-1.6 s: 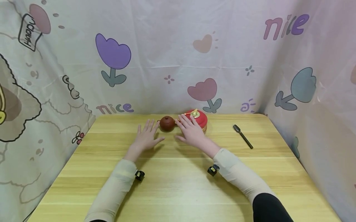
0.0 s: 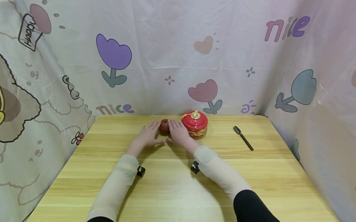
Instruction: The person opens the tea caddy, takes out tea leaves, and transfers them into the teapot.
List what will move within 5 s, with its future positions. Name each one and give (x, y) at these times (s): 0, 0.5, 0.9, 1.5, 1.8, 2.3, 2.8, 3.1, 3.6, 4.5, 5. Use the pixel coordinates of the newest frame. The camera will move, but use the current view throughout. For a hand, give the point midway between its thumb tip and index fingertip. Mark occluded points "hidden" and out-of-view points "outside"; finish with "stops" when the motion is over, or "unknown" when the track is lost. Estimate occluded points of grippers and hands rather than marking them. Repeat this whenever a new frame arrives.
brown clay teapot: (165, 128) (163, 130) (164, 133) (168, 138) (172, 139) (177, 142) (185, 145) (190, 148) (196, 150) (200, 150) (200, 150)
brown clay teapot lid: (165, 123) (164, 125) (165, 128) (168, 132) (172, 134) (177, 137) (185, 140) (190, 143) (196, 145) (200, 145) (200, 145)
right hand: (163, 130) (162, 134) (162, 136) (167, 142) (171, 144) (179, 148) (187, 151) (192, 152) (199, 155) (203, 155) (205, 146)

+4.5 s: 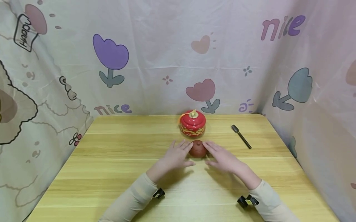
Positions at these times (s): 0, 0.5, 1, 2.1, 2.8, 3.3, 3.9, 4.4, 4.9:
brown clay teapot lid: (198, 145) (198, 145) (198, 145) (198, 145) (199, 144) (204, 142) (213, 142) (221, 143) (222, 146)
right hand: (202, 154) (203, 145) (198, 143) (195, 144) (196, 144) (201, 142) (211, 141) (219, 143) (220, 147)

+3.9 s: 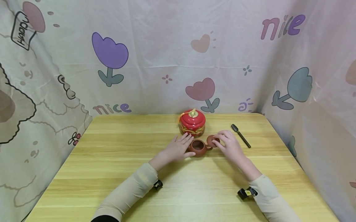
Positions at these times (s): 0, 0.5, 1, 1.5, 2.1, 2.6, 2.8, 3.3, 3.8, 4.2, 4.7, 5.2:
brown clay teapot lid: (212, 141) (221, 143) (222, 146) stops
right hand: (211, 141) (218, 143) (220, 146) (220, 147) (221, 147) (221, 146) (222, 144) (223, 134) (215, 123) (205, 120) (198, 121) (196, 119)

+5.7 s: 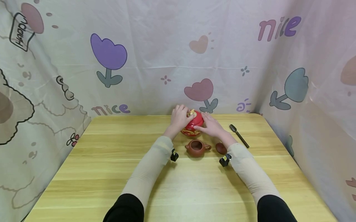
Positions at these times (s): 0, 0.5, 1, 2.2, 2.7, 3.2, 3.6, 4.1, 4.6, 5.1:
red tea caddy lid with gold tassel: (192, 117) (192, 116) (191, 115) (179, 115) (172, 118) (168, 122) (166, 125) (165, 127) stops
left hand: (188, 115) (188, 114) (189, 114) (174, 113) (167, 116) (162, 119) (160, 122) (160, 125) stops

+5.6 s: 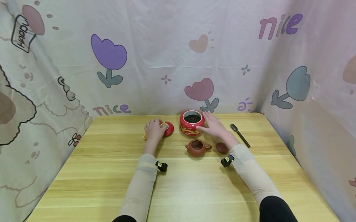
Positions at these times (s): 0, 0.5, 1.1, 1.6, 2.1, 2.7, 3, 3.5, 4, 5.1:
dark tea scoop: (240, 135) (240, 135) (240, 135) (240, 135) (240, 135) (240, 135) (240, 135) (240, 135) (240, 134) (235, 126)
left hand: (160, 124) (167, 122) (180, 120) (186, 118) (186, 115) unknown
right hand: (197, 120) (206, 123) (228, 126) (240, 132) (245, 135) (245, 142) (246, 145) (247, 147) (249, 143) (249, 130)

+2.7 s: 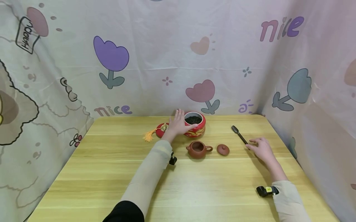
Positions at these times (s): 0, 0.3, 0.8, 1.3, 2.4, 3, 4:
dark tea scoop: (241, 137) (241, 137) (242, 137) (242, 136) (237, 128) (232, 118) (210, 114)
right hand: (246, 144) (247, 147) (248, 149) (250, 145) (250, 132) (246, 122) (221, 114)

